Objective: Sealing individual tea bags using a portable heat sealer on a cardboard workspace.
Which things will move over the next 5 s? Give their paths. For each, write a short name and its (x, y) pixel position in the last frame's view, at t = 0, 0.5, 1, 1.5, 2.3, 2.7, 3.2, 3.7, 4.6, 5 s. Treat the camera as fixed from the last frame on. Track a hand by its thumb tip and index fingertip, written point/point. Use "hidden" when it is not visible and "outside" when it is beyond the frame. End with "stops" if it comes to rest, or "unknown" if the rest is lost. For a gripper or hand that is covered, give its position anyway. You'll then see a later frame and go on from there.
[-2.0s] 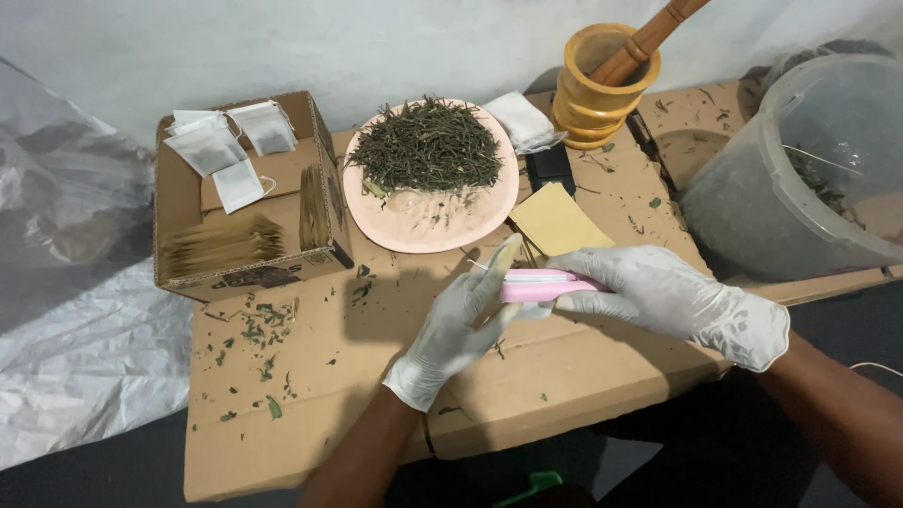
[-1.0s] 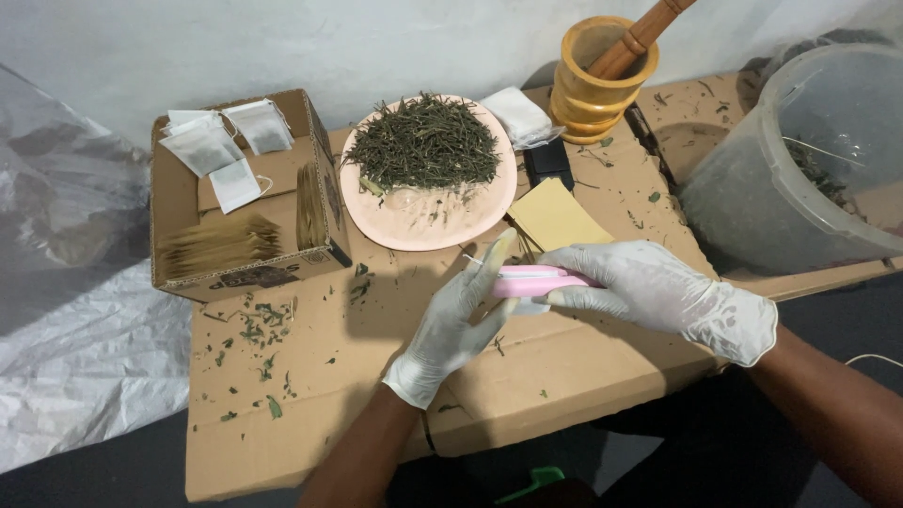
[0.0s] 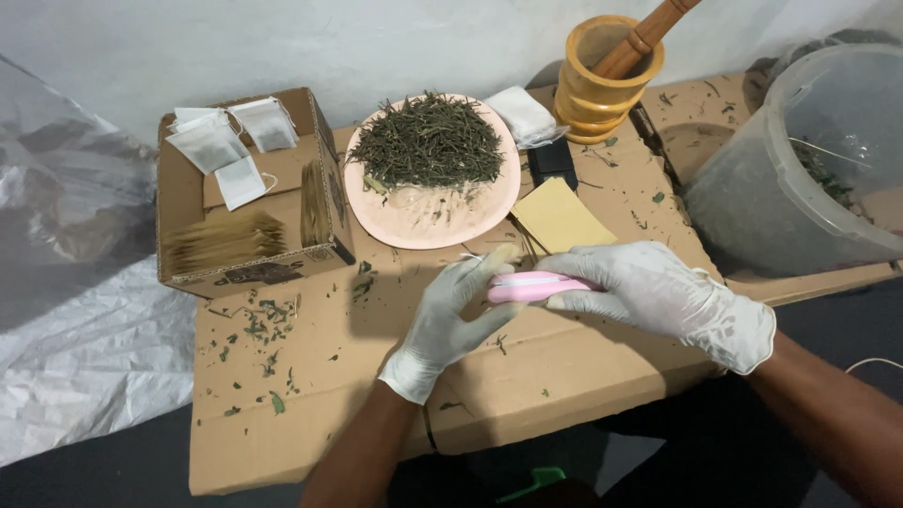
pink portable heat sealer: (536, 286) (530, 285) (524, 282) (517, 287) (527, 279) (537, 265) (533, 264) (525, 271) stops
white tea bag with string: hidden hidden hidden hidden (484, 278) (509, 275) (512, 280) (509, 287) stops
left hand: (526, 308)/(514, 248) (509, 306)/(507, 264) (510, 305)/(509, 262) (504, 309)/(498, 264) (496, 295)/(460, 224) (486, 284)/(471, 260) (505, 291)/(504, 279) (508, 285)/(502, 288) stops
right hand: (554, 304)/(540, 274) (546, 302)/(534, 271) (537, 302)/(526, 269) (534, 303)/(522, 274) (542, 304)/(528, 268) (547, 285)/(526, 270) (553, 283)/(533, 277) (543, 294)/(524, 280) stops

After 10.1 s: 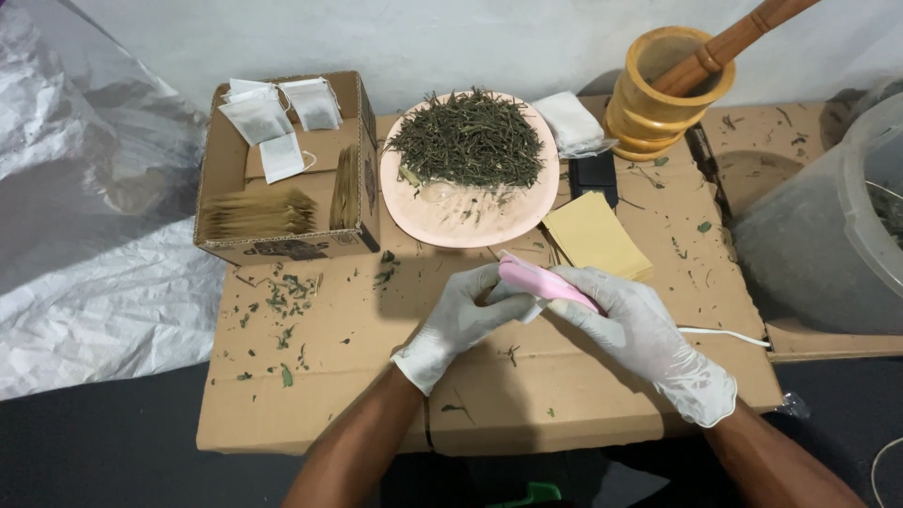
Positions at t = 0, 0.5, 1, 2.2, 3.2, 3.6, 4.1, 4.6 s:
left hand: (537, 307)/(525, 307) (530, 309)/(532, 299) (533, 309)/(535, 290) (526, 291)/(518, 286) (524, 289)/(520, 287) (529, 296)/(523, 283) (524, 291)/(519, 289) (525, 297)/(511, 283)
right hand: (553, 308)/(550, 275) (556, 306)/(547, 275) (557, 305)/(542, 291) (564, 294)/(548, 287) stops

